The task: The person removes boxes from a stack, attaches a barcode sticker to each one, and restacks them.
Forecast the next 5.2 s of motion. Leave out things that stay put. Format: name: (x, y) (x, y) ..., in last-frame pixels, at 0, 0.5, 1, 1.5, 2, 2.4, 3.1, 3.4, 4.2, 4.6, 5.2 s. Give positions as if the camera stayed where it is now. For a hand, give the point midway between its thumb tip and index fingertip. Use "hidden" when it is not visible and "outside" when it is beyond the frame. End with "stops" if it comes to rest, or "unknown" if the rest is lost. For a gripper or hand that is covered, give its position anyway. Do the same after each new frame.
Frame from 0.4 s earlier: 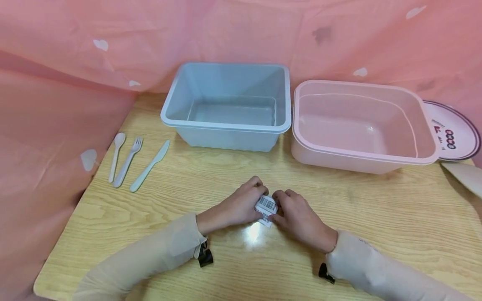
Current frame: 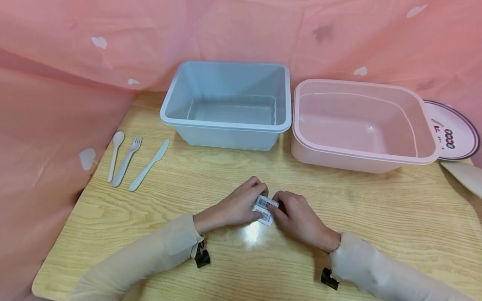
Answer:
white barcode sticker: (267, 203) (270, 199) (273, 193) (275, 194) (271, 194) (270, 195) (270, 199) (270, 200) (274, 198) (277, 197) (284, 192)
white barcode sticker: (264, 217) (267, 213) (266, 207) (271, 210) (272, 212) (273, 212) (273, 212) (270, 214) (268, 214) (265, 214) (259, 214)
glossy sticker backing sheet: (265, 210) (268, 205) (270, 200) (272, 202) (271, 204) (272, 206) (272, 206) (270, 207) (268, 206) (267, 205) (262, 206)
right hand: (279, 208) (282, 202) (287, 194) (280, 198) (279, 200) (280, 200) (280, 198) (283, 199) (291, 194) (295, 193) (304, 187)

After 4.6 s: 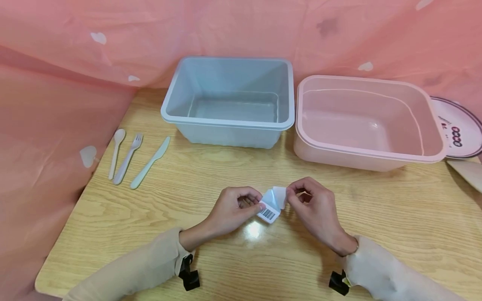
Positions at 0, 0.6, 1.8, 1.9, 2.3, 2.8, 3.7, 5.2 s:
white barcode sticker: (279, 196) (286, 191) (277, 192) (277, 192) (276, 190) (270, 187) (273, 184) (228, 141)
white barcode sticker: (267, 214) (261, 214) hidden hidden (255, 213) stops
glossy sticker backing sheet: (269, 206) (264, 206) (258, 206) stops
left hand: (271, 205) (266, 207) (282, 198) (282, 197) (281, 194) (275, 190) (270, 191) (226, 145)
right hand: (298, 192) (306, 186) (296, 187) (295, 188) (287, 188) (279, 194) (295, 180) (246, 145)

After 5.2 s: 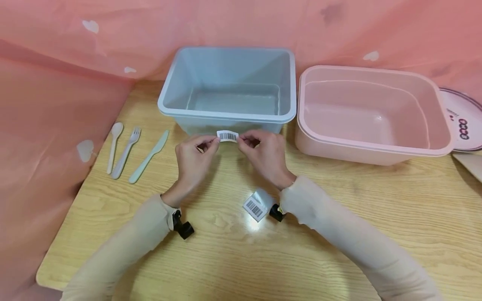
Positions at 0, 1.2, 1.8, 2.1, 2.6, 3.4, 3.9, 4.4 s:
left hand: (225, 139) (224, 132) (224, 130) (223, 130) (223, 129) (228, 131) (230, 131) unknown
right hand: (246, 139) (241, 133) (242, 131) (243, 131) (243, 131) (234, 135) (234, 133) unknown

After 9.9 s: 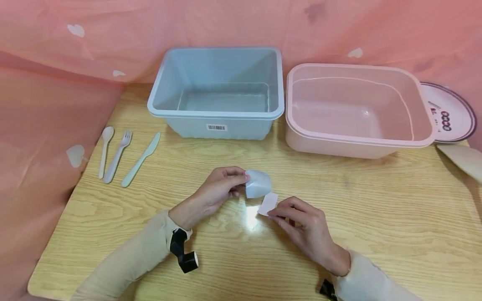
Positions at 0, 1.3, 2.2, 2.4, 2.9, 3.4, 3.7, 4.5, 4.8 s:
white barcode sticker: (268, 204) (279, 201) (276, 205) (279, 198) (287, 185) (297, 183) (311, 176) (334, 162) (339, 159)
left hand: (257, 179) (274, 199) (283, 207) (282, 202) (283, 186) (292, 182) (308, 177) (331, 163) (337, 158)
right hand: (279, 218) (291, 208) (289, 208) (291, 204) (317, 188) (317, 190) (331, 185) (353, 169) (358, 165)

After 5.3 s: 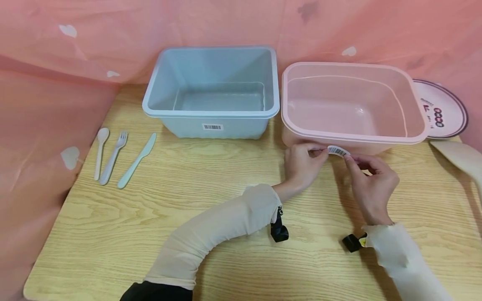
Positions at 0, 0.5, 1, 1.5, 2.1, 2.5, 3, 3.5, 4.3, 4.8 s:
left hand: (336, 148) (338, 147) (339, 145) (338, 144) (337, 144) (338, 148) (345, 146) stops
right hand: (357, 156) (360, 152) (360, 148) (361, 146) (360, 145) (358, 148) (354, 147) stops

